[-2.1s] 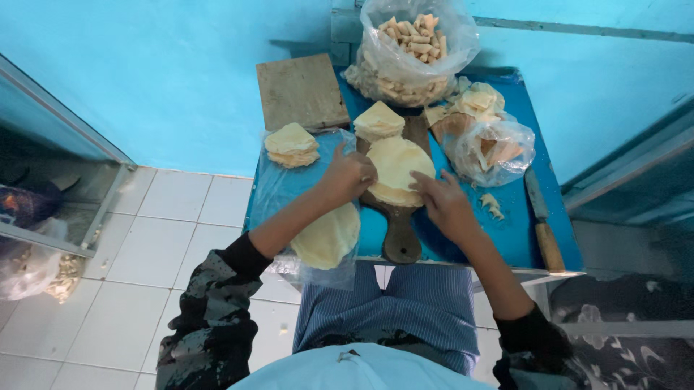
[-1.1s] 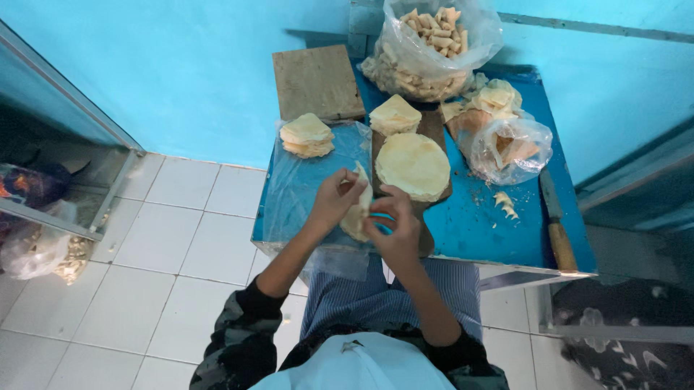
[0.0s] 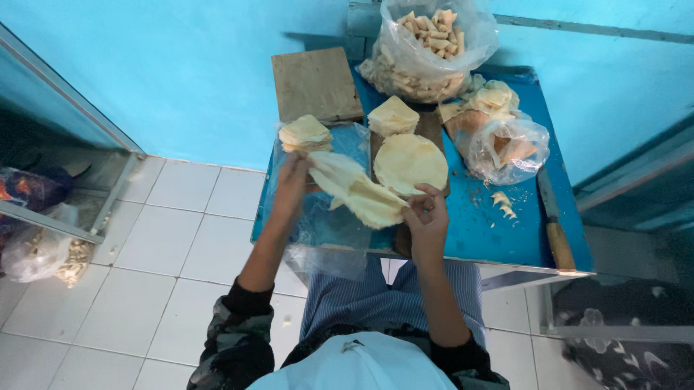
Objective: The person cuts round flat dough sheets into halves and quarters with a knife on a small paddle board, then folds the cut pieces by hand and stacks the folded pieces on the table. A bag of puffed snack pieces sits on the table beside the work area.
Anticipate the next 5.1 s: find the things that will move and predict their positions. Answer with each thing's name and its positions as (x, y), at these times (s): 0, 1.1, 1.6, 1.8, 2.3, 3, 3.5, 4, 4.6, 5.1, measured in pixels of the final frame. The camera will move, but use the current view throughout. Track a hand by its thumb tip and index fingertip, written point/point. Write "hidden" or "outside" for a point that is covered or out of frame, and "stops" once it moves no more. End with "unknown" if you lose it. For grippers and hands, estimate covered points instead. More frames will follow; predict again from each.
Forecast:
round pale dough sheet: (345, 182) (404, 176) (413, 159) (419, 161) (425, 113) (415, 163) stops
round pale dough sheet: hidden (374, 217) (374, 217) (374, 217) (374, 217) (374, 217) (384, 213) (390, 217) (391, 197) (432, 211)
round pale dough sheet: hidden hidden hidden hidden hidden hidden hidden hidden (359, 182) (302, 176)
left hand: (307, 159)/(315, 159) (401, 161)/(402, 147) (393, 173)/(396, 169) (406, 157)/(408, 147) (409, 127)/(411, 125) (386, 184)/(387, 185) (383, 214)/(380, 206) (388, 211)/(378, 196) (329, 172)/(334, 177) (270, 149)/(278, 155)
right hand: (404, 209)/(417, 188) (428, 167)/(438, 124) (436, 182)/(430, 165) (450, 168)/(456, 144) (456, 138)/(466, 118) (446, 195)/(433, 175) (431, 207)/(428, 189) (392, 208)/(410, 179) (427, 200)/(438, 186) (466, 194)/(479, 180)

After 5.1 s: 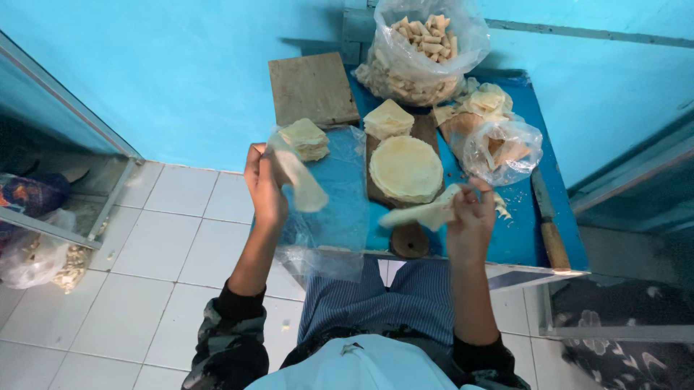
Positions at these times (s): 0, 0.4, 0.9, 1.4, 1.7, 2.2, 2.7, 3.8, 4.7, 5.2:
round pale dough sheet: (427, 211) (433, 227) (419, 168) (410, 162) (412, 163) (409, 165) (406, 166) (410, 162) hidden hidden
round pale dough sheet: (297, 177) (315, 188) (315, 188) (315, 188) (315, 188) (315, 188) (315, 188) (362, 213) (409, 162) (413, 166)
left hand: (266, 151)/(274, 157) (380, 203)/(375, 175) (407, 161)/(401, 158) (380, 177)/(383, 175) (386, 165)/(387, 162) (399, 143)/(396, 137) (387, 129)/(382, 122) (351, 187)/(348, 182) (385, 182)/(386, 180) (405, 128)/(405, 124)
right hand: (460, 194)/(473, 180) (456, 206)/(456, 177) (459, 169)/(483, 131) (433, 193)/(433, 178) (440, 177)/(443, 166) (436, 145)/(443, 120) (436, 140)/(438, 126) (365, 209)/(359, 160) (431, 188)/(424, 172) (448, 144)/(456, 114)

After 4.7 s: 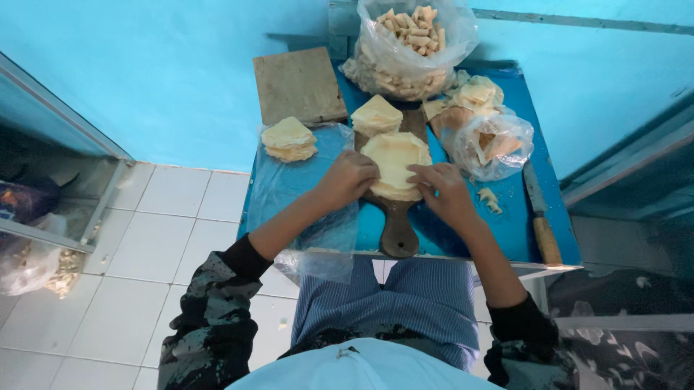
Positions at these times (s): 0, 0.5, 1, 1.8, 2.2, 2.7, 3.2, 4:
knife with wooden handle: (539, 216) (539, 216) (539, 216) (539, 216) (539, 216) (543, 213) (457, 195) (402, 169)
left hand: (373, 182)/(373, 179) (390, 127)/(389, 123) (375, 179)/(376, 177) (396, 178)/(398, 146) (425, 177)/(431, 140) (429, 185)/(440, 145) (392, 169)/(391, 134) (390, 169)/(382, 132)
right hand: (419, 187)/(411, 171) (435, 141)/(442, 111) (426, 182)/(425, 167) (399, 181)/(407, 147) (423, 172)/(440, 137) (535, 224)/(550, 213) (453, 215)/(469, 182) (399, 193)/(406, 158)

